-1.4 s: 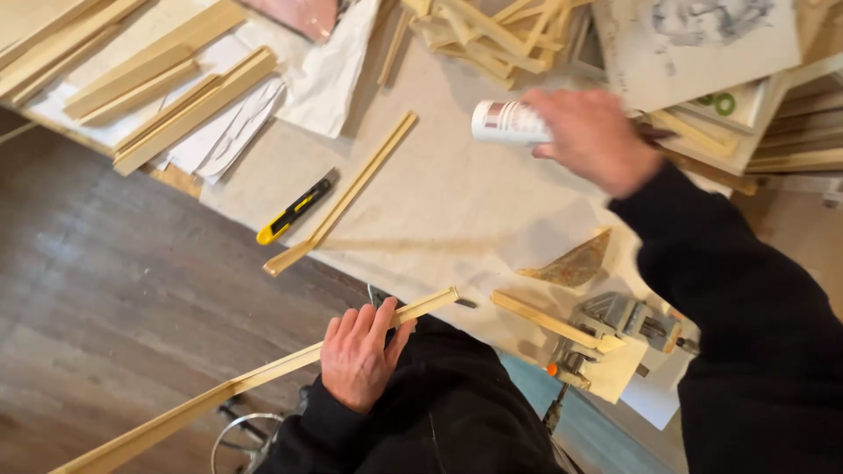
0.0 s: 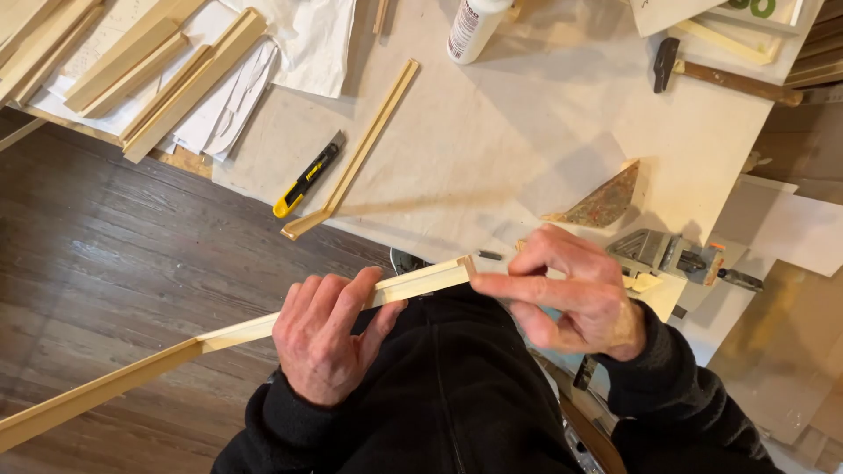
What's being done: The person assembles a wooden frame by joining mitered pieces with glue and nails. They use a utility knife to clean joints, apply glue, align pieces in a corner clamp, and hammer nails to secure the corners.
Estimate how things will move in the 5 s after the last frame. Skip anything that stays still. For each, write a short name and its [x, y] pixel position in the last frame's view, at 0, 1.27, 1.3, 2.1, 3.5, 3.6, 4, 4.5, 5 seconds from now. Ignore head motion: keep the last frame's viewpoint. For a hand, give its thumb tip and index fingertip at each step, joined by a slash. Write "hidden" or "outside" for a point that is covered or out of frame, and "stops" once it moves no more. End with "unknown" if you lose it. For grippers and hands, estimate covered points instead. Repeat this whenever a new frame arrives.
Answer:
L-shaped wooden frame half: [200, 345] [195, 343] [195, 343] [195, 346] outside outside [216, 326] [207, 275] [184, 323]
left hand: [398, 297]/[374, 267] [398, 304]/[372, 272] [398, 304]/[373, 271] [399, 306]/[372, 275] [164, 419]/[151, 317] outside outside [252, 375]/[205, 348] [310, 283]/[338, 229]
right hand: [518, 289]/[483, 279] [512, 282]/[477, 262] [512, 282]/[476, 261] [526, 280]/[485, 265] [530, 225]/[510, 193] [466, 211]/[456, 162] [375, 201]/[385, 87] [375, 214]/[436, 99] [427, 245]/[436, 184]

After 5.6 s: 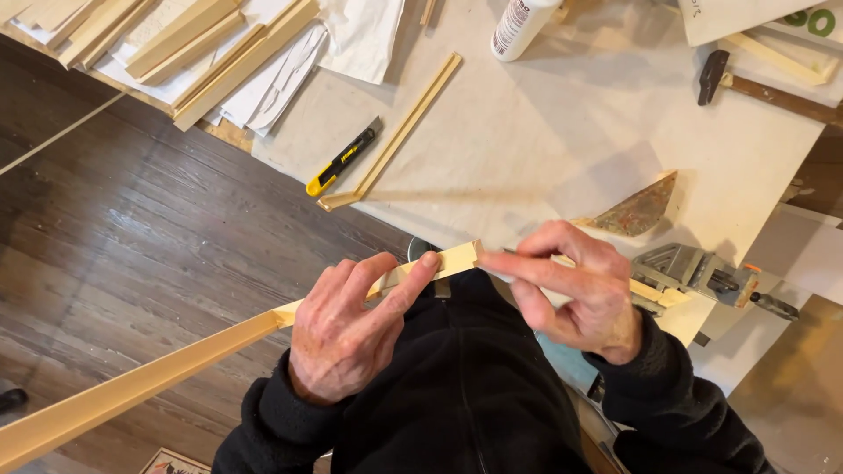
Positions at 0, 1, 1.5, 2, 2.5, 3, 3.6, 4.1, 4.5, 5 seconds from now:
L-shaped wooden frame half: [279, 317] [282, 319] [279, 321] [276, 322] [276, 320] [276, 326] [272, 328] [417, 221] [572, 238] [786, 254]
left hand: [388, 305]/[432, 256] [394, 312]/[434, 264] [390, 309]/[431, 262] [390, 308]/[430, 260] [392, 309]/[432, 260] [392, 309]/[430, 261] [391, 313]/[433, 264] [482, 308]/[542, 303] [536, 351]/[586, 379] [472, 154]/[473, 103]
right hand: [520, 271]/[491, 254] [516, 270]/[495, 251] [534, 278]/[503, 260] [530, 283]/[497, 259] [522, 290]/[492, 263] [530, 283]/[504, 253] [529, 273]/[501, 245] [521, 223]/[519, 153] [535, 259]/[551, 189] [758, 273]/[829, 258]

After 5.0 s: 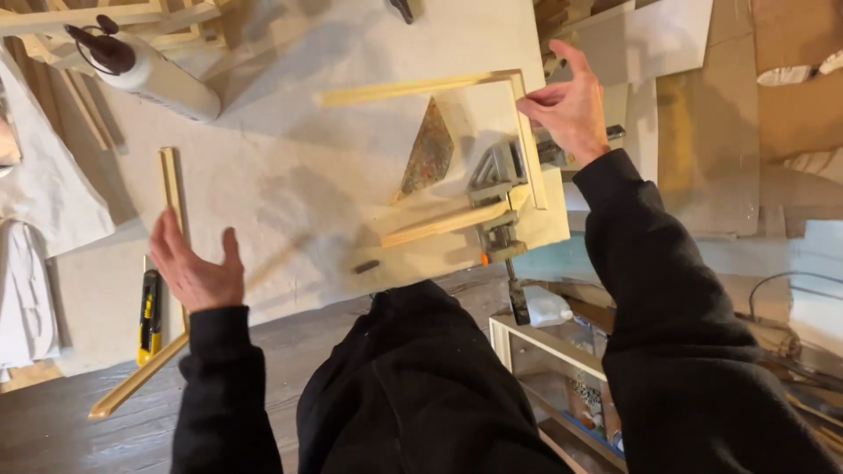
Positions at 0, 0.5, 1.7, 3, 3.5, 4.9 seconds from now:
L-shaped wooden frame half: [515, 76] [522, 60] [412, 109] stops
L-shaped wooden frame half: [186, 336] [180, 190] outside outside stops
left hand: [232, 233]/[176, 208] [218, 195]/[166, 172] [246, 406]/[213, 380] [262, 447]/[225, 433] [260, 449]/[219, 435] [259, 449]/[215, 439]
right hand: [518, 105]/[551, 44] [524, 83]/[552, 33] [306, 314]/[256, 323] [312, 352]/[259, 368] [308, 356]/[261, 368] [357, 341]/[303, 374]

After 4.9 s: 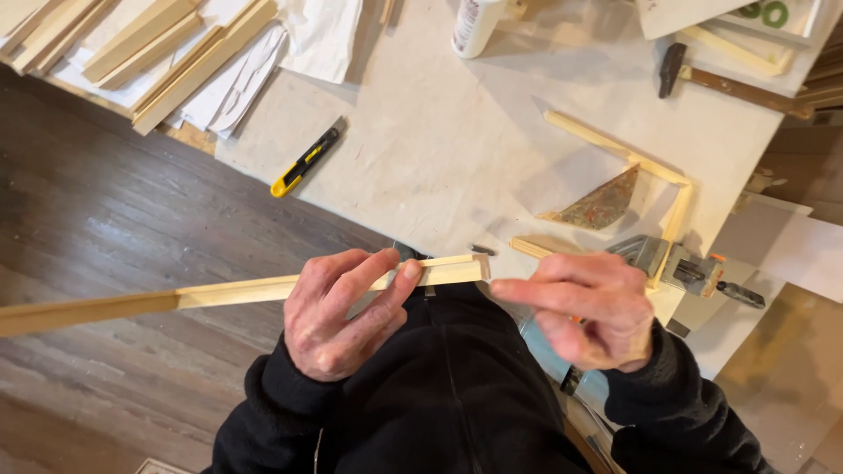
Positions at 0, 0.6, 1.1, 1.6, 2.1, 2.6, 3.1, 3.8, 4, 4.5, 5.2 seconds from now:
L-shaped wooden frame half: [178, 299] [150, 309] [263, 264] [339, 232] [313, 264] [291, 260] [283, 255] [283, 260] [281, 261] [276, 264] [272, 261]
left hand: [395, 300]/[413, 265] [353, 302]/[358, 275] unknown
right hand: [544, 291]/[507, 279] [578, 228]/[554, 196] [469, 207]/[493, 113] [481, 195]/[542, 87] [496, 225]/[530, 135] [516, 219]/[496, 195] [530, 223]/[501, 206] [517, 217]/[492, 195] [528, 220]/[501, 202] [518, 227]/[486, 206] [515, 235]/[491, 212]

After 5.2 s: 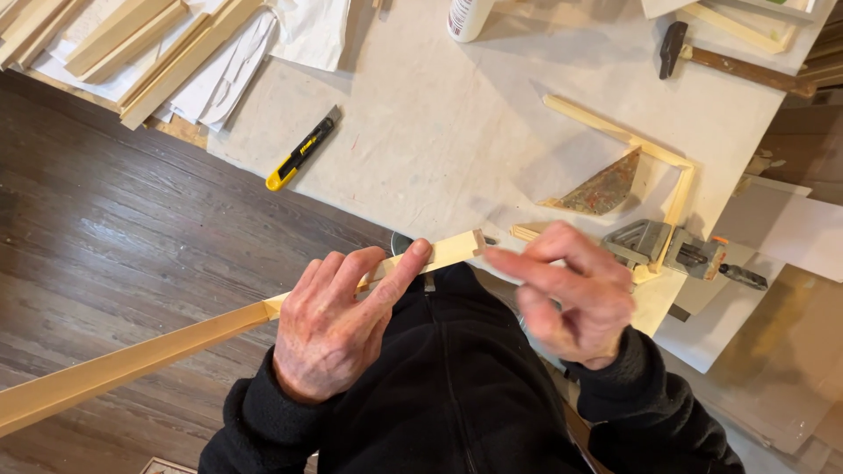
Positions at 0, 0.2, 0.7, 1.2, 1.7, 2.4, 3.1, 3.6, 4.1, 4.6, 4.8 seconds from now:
L-shaped wooden frame half: [267, 308] [269, 307] [272, 310] [274, 309] [277, 303] [277, 297] [232, 290] [229, 282] [495, 307] [730, 337] [674, 276]
left hand: [384, 292]/[422, 244] [384, 291]/[423, 243] [386, 289]/[423, 245] [385, 292]/[426, 247] [386, 293]/[427, 246] [383, 281]/[422, 241] [344, 273]/[373, 250] [351, 266]/[380, 245] [496, 378]/[530, 342] [836, 250]/[828, 235] [713, 192]/[709, 169]
right hand: [520, 281]/[497, 260] [525, 279]/[501, 265] [526, 263]/[494, 236] [538, 258]/[510, 234] [528, 261]/[503, 235] [591, 273]/[550, 263] [474, 290]/[491, 264] [469, 305]/[484, 290] [524, 361]/[543, 344] [787, 400]/[832, 378] [763, 348]/[783, 318]

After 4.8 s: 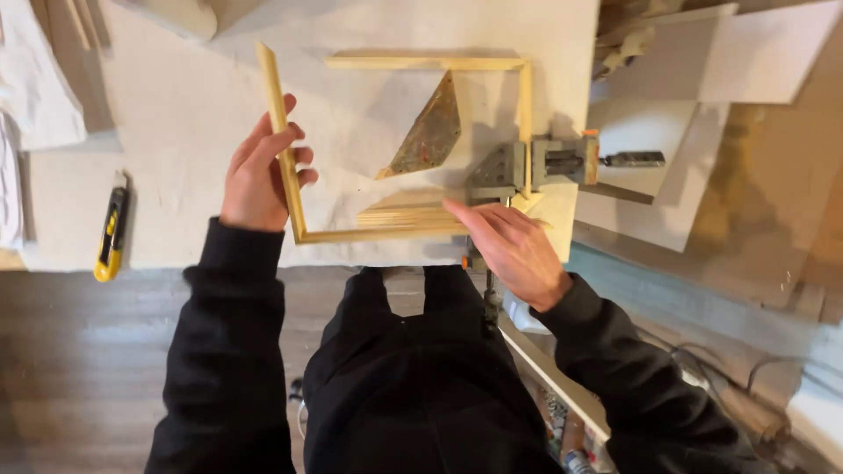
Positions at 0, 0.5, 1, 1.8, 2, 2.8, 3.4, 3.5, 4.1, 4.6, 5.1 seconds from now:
L-shaped wooden frame half: [302, 237] [311, 197] [320, 207] [346, 185] [346, 185] [346, 185] [346, 185] [346, 185] [341, 183] [340, 184] [355, 171]
paint-stained triangular block: [428, 132] [428, 132] [428, 132] [446, 129] [473, 142] [497, 151] [501, 156] [495, 166] [489, 168] [485, 171] [491, 166]
short straight wooden strip: [415, 217] [415, 217] [415, 217] [415, 217] [415, 217] [415, 217] [415, 217] [415, 217] [427, 215] [434, 211] [471, 206]
left hand: [280, 130]/[292, 98] [302, 133]/[299, 110] [310, 141]/[302, 117] [432, 139]/[441, 106] [460, 147]/[467, 111] [488, 147]/[500, 117] [474, 181]/[470, 137] [443, 214]/[445, 162] [403, 210]/[433, 185] [402, 210]/[425, 186] [444, 211]/[471, 192]
right hand: [475, 234]/[452, 199] [456, 206]/[434, 165] [508, 204]/[495, 171] [545, 118]/[558, 96] [531, 126]/[544, 96] [531, 120]/[542, 95] [540, 126]/[541, 96] [521, 159]/[513, 119] [501, 174]/[482, 129] [498, 178]/[487, 135] [501, 172]/[493, 131]

